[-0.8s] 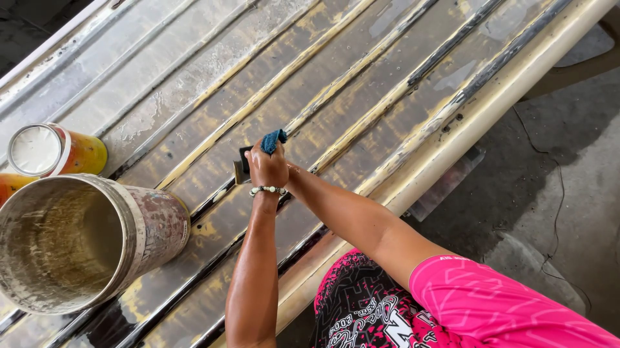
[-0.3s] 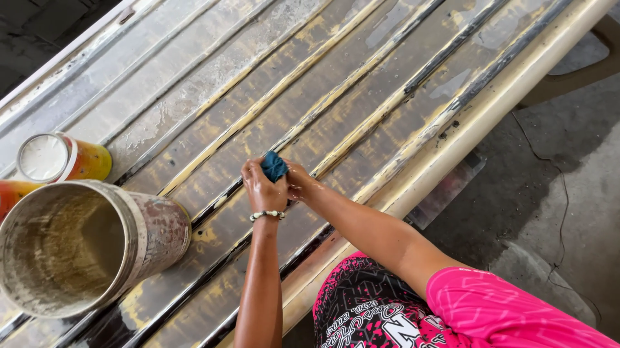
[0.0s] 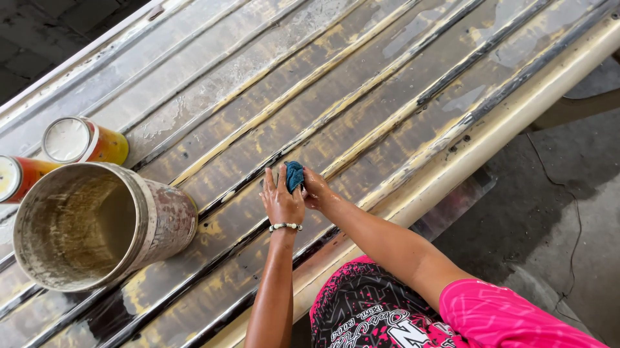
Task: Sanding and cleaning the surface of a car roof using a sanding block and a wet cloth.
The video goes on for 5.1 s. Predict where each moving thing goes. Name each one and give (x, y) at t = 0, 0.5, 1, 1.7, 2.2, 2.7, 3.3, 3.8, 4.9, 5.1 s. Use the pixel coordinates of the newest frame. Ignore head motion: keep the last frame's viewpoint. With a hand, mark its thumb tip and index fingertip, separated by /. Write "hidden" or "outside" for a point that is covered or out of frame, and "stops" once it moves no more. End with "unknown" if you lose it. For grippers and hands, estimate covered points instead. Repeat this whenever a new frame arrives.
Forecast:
blue wet cloth: (294, 176) (292, 189) (347, 149) (335, 170) (308, 188) (294, 192) (280, 205) (274, 211) (122, 233) (129, 235)
black sanding block: (284, 176) (303, 187) (321, 177) (345, 163) (326, 156) (308, 189) (292, 188) (291, 202) (124, 234) (124, 224)
left hand: (297, 188)/(281, 168) (291, 186)/(275, 185) (365, 162)/(346, 135) (339, 173)/(326, 163) (297, 197)/(295, 181) (295, 192)/(292, 182) (286, 209)/(272, 201) (278, 217)/(274, 210) (125, 245)/(122, 236) (156, 237)/(154, 231)
right hand: (297, 167)/(290, 168) (299, 180)/(295, 178) (341, 143)/(334, 146) (344, 158)/(338, 153) (329, 145)/(334, 130) (306, 187)/(298, 187) (288, 191)/(292, 196) (288, 201)/(284, 199) (135, 231)/(128, 234) (132, 230)/(141, 230)

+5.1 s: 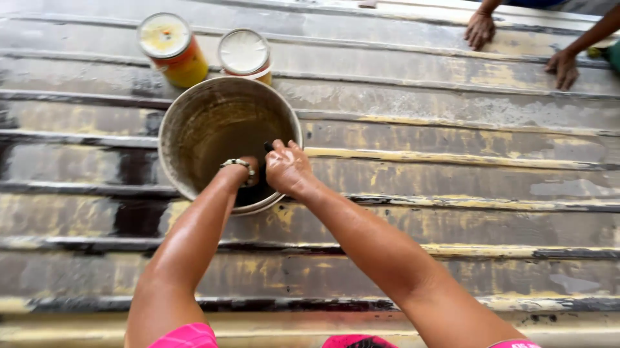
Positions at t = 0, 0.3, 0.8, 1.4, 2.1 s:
blue wet cloth: (252, 157) (253, 165) (255, 176) (456, 211) (577, 165)
black sanding block: (268, 150) (265, 142) (316, 153) (434, 185) (470, 159)
left hand: (256, 170)/(256, 161) (264, 162)/(266, 155) (262, 164)/(267, 159) (462, 225)/(458, 199) (598, 172)/(572, 171)
right hand: (272, 163)/(274, 166) (270, 159)/(265, 154) (324, 160)/(312, 143) (444, 196)/(429, 182) (487, 171)/(503, 169)

